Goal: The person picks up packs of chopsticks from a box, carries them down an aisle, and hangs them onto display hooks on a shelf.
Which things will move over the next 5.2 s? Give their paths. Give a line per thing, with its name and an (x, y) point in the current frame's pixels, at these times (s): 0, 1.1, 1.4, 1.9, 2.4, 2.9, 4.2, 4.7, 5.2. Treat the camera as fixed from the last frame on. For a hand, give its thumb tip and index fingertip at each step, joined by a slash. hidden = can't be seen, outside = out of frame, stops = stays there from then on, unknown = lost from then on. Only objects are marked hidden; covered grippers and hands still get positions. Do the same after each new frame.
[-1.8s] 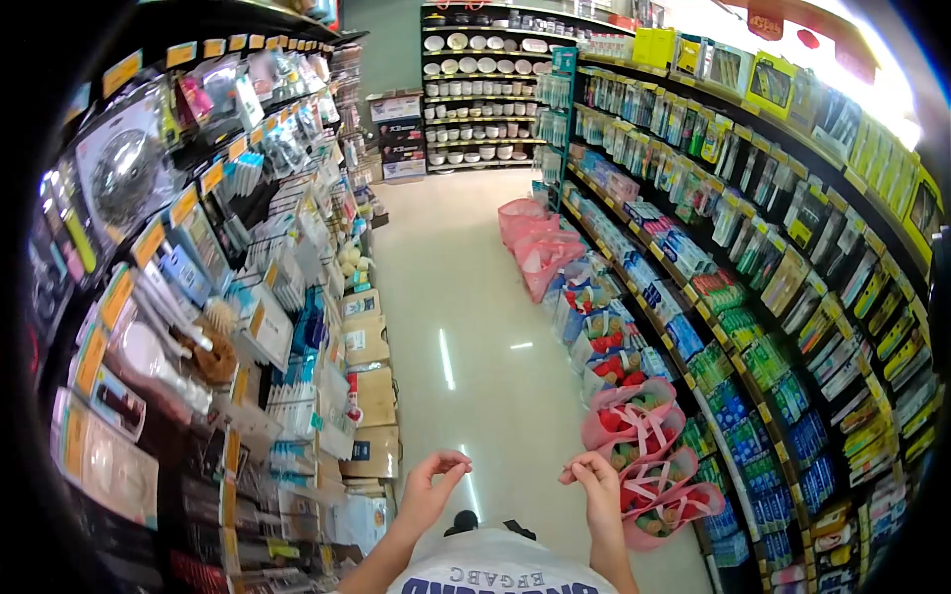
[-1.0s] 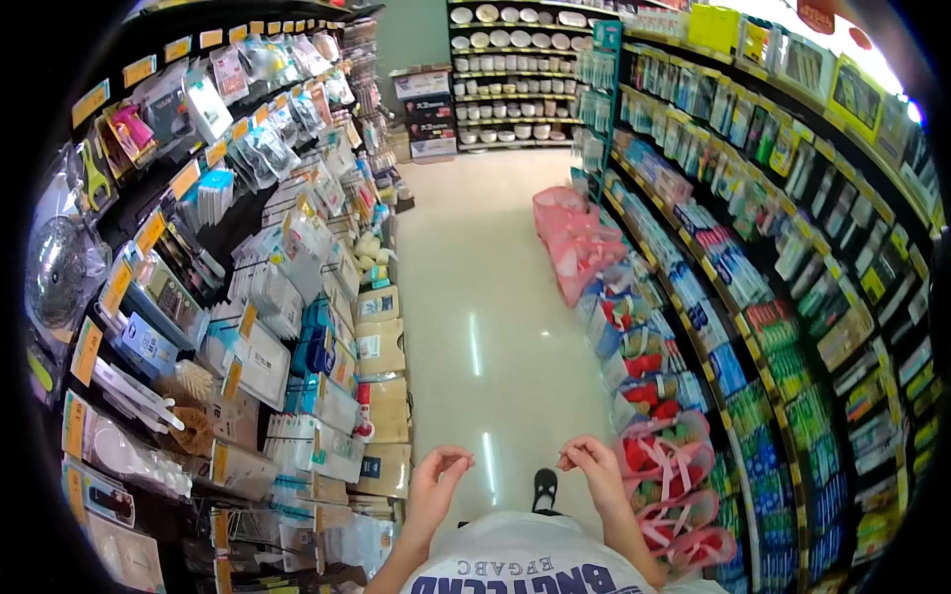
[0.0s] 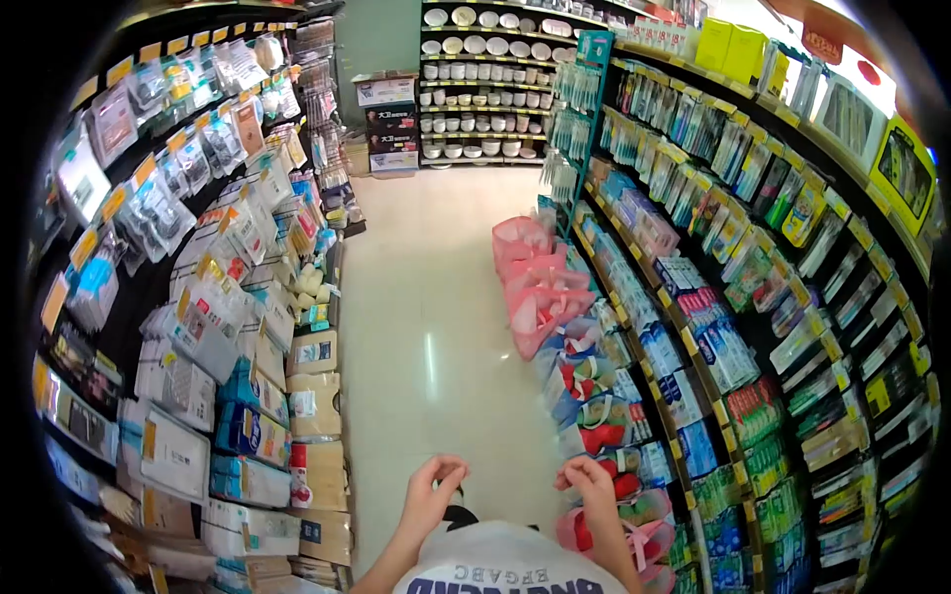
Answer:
left hand: (462, 472)/(465, 468) (334, 329)/(336, 328) (386, 276)/(387, 276) (447, 246)/(449, 246) (402, 174)/(404, 173) (370, 170)/(370, 170) (408, 113)/(409, 113) (377, 103)/(377, 102) (374, 103)/(373, 104)
right hand: (570, 471)/(563, 472) (538, 288)/(533, 291) (572, 243)/(567, 246) (601, 252)/(596, 254) (520, 177)/(517, 179) (457, 158)/(454, 161) (471, 115)/(469, 116) (430, 96)/(428, 97) (418, 95)/(417, 96)

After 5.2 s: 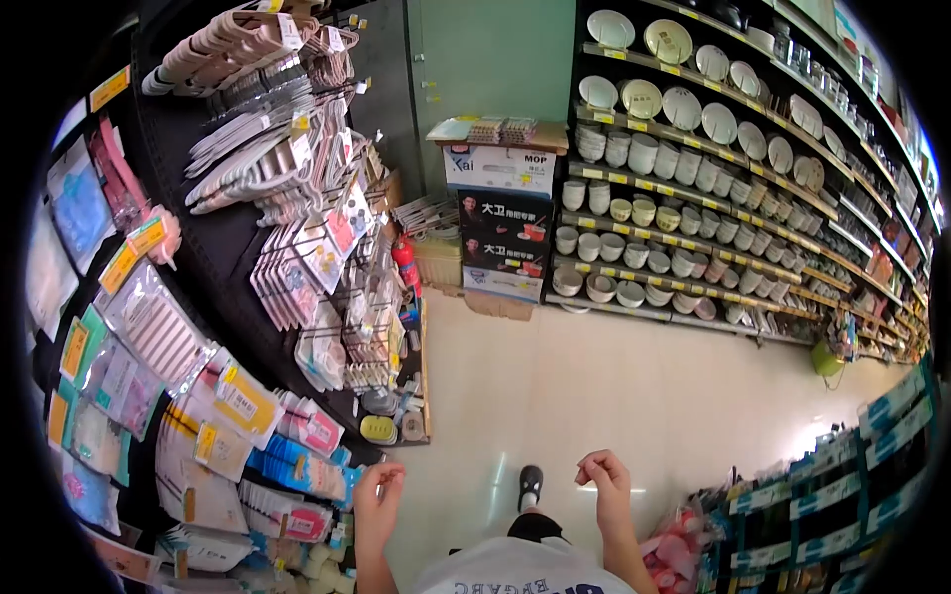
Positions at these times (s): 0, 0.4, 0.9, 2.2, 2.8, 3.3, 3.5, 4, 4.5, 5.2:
pink-edged pack of bamboo chopsticks: (516, 128) (516, 128) (516, 128) (516, 128) (516, 128) (516, 128) (516, 128) (526, 127) (528, 127) (488, 154)
left hand: (399, 479)/(399, 472) (473, 349)/(472, 343) (523, 282)/(523, 277) (495, 172)/(493, 170) (518, 153)/(519, 152) (509, 133)/(502, 123) (512, 131)/(502, 122) (517, 128)/(514, 125) (537, 130)/(536, 133) (542, 154)/(532, 153)
right hand: (591, 464)/(583, 466) (623, 329)/(617, 332) (628, 290)/(623, 294) (544, 177)/(542, 178) (552, 162)/(550, 162) (533, 136)/(532, 136) (531, 131)/(531, 134) (539, 126)/(535, 133) (550, 131)/(545, 135) (536, 153)/(531, 161)

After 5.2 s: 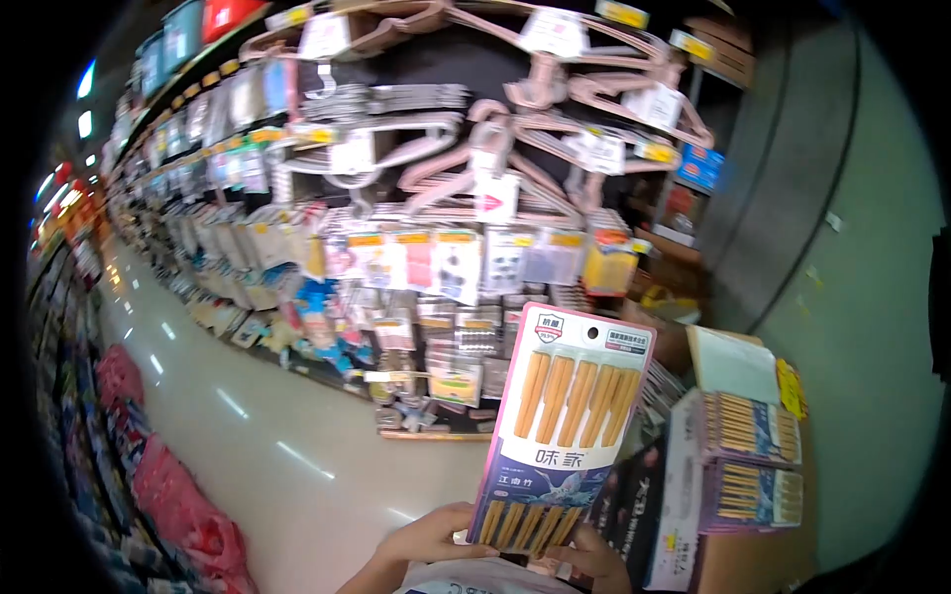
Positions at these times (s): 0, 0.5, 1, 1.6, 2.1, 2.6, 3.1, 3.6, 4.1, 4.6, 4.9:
pink-edged pack of bamboo chopsticks: (562, 438) (232, 438) (149, 485) (148, 379) (153, 354) (125, 324) (110, 342) (115, 308) (127, 294) (108, 290) (94, 304)
left hand: (492, 554)/(505, 532) (238, 542)/(244, 512) (174, 538)/(171, 513) (160, 417)/(162, 402) (157, 378)/(162, 369) (123, 352)/(129, 345) (115, 360)/(120, 357) (114, 314)/(119, 314) (124, 301)/(129, 300) (105, 299)/(110, 299) (97, 313)/(100, 311)
right hand: (543, 550)/(534, 538) (266, 527)/(262, 517) (172, 513)/(176, 516) (172, 397)/(172, 404) (165, 359)/(168, 369) (131, 340)/(133, 346) (110, 339)/(110, 344) (121, 308)/(123, 313) (129, 291)/(130, 295) (111, 295)/(113, 300) (98, 302)/(100, 306)

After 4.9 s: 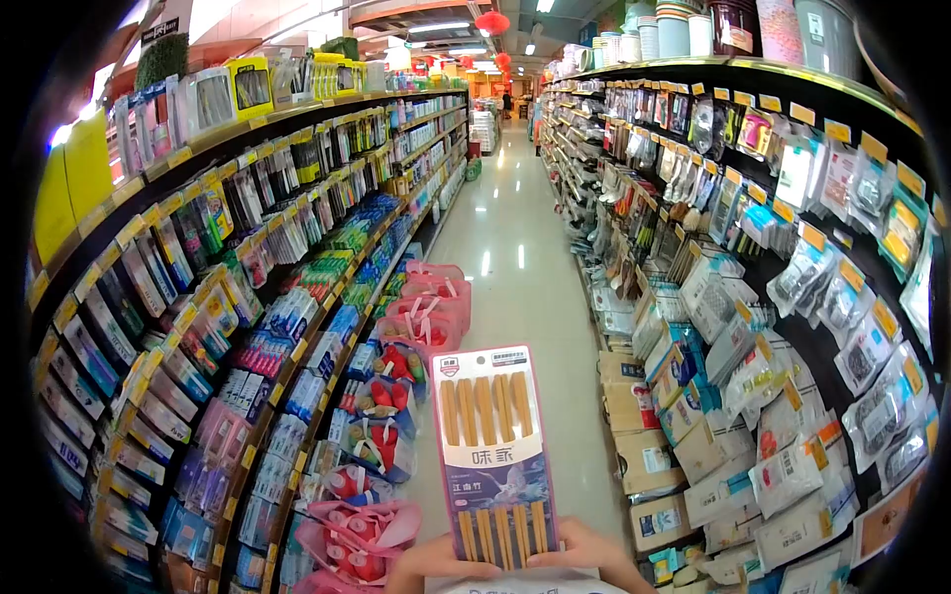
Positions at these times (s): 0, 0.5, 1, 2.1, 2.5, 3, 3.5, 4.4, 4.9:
pink-edged pack of bamboo chopsticks: (493, 460) (489, 397) (542, 304) (542, 224) (515, 223) (532, 198) (558, 192) (525, 167) (524, 162)
left hand: (494, 571)/(509, 543) (488, 483)/(498, 462) (566, 359)/(564, 347) (530, 252)/(536, 251) (511, 242)/(516, 244) (537, 212)/(539, 214) (559, 202)/(562, 206) (522, 175)/(525, 178) (525, 166)/(527, 170)
right hand: (530, 561)/(520, 537) (517, 476)/(511, 473) (583, 352)/(572, 351) (546, 254)/(542, 256) (526, 245)/(523, 253) (549, 216)/(545, 220) (569, 205)/(565, 209) (531, 176)/(528, 180) (532, 170)/(531, 174)

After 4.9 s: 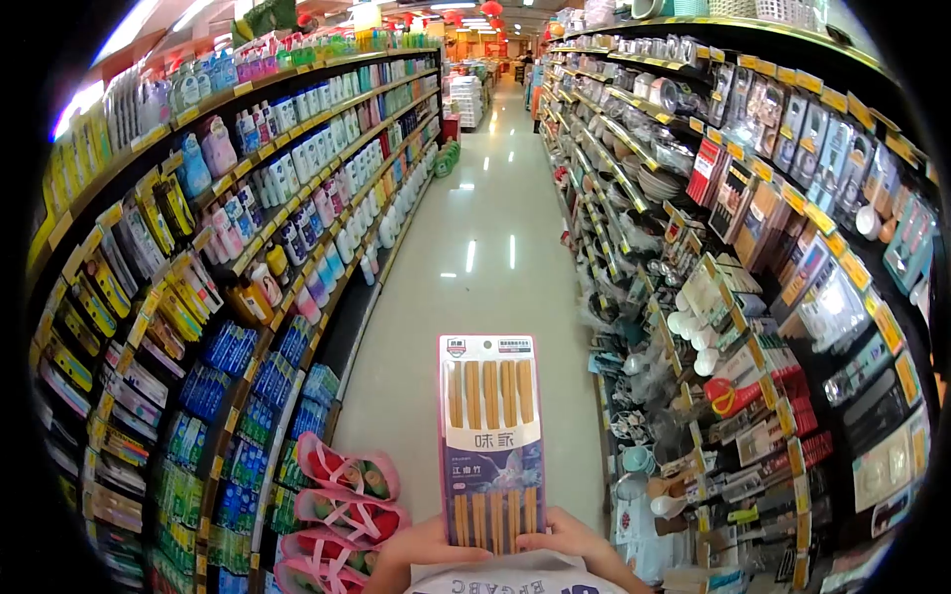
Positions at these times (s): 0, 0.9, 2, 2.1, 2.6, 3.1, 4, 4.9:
pink-edged pack of bamboo chopsticks: (492, 444) (572, 291) (604, 248) (625, 248) (709, 253) (725, 259) (721, 250) (701, 249)
left hand: (487, 555)/(499, 530) (573, 350)/(578, 342) (574, 263)/(588, 265) (597, 259)/(608, 265) (683, 263)/(693, 267) (698, 255)/(706, 265) (684, 241)/(696, 250) (674, 239)/(686, 248)
right hand: (519, 544)/(512, 536) (590, 354)/(581, 353) (586, 283)/(580, 285) (606, 281)/(601, 285) (693, 279)/(689, 283) (705, 274)/(705, 279) (731, 250)/(736, 256) (759, 234)/(760, 237)

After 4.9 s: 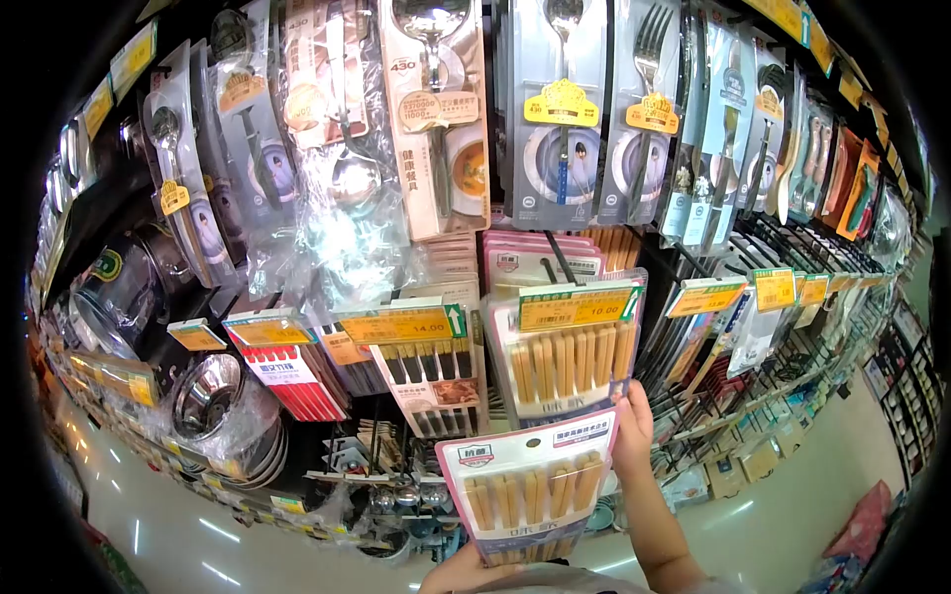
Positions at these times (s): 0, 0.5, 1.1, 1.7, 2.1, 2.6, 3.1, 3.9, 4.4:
pink-edged pack of bamboo chopsticks: (532, 508) (538, 497) (554, 473) (561, 480) (565, 495) (599, 518) (609, 525) (613, 519) (616, 515)
grey-edged pack of bamboo chopsticks: (569, 371) (603, 384) (666, 374) (653, 380) (669, 375) (658, 377) (663, 380) (667, 379) (656, 375)
left hand: (519, 567)/(519, 536) (526, 564)/(537, 546) (533, 552)/(537, 528) (537, 556)/(544, 535) (537, 562)/(542, 539) (545, 577)/(550, 550) (550, 580)/(554, 553) (553, 571)/(558, 549) (553, 569)/(558, 549)
right hand: (618, 398)/(610, 392) (649, 406)/(642, 401) (695, 389)/(688, 369) (694, 396)/(683, 383) (693, 399)/(682, 383) (695, 395)/(681, 383) (698, 400)/(686, 390) (697, 396)/(686, 387) (695, 393)/(680, 383)

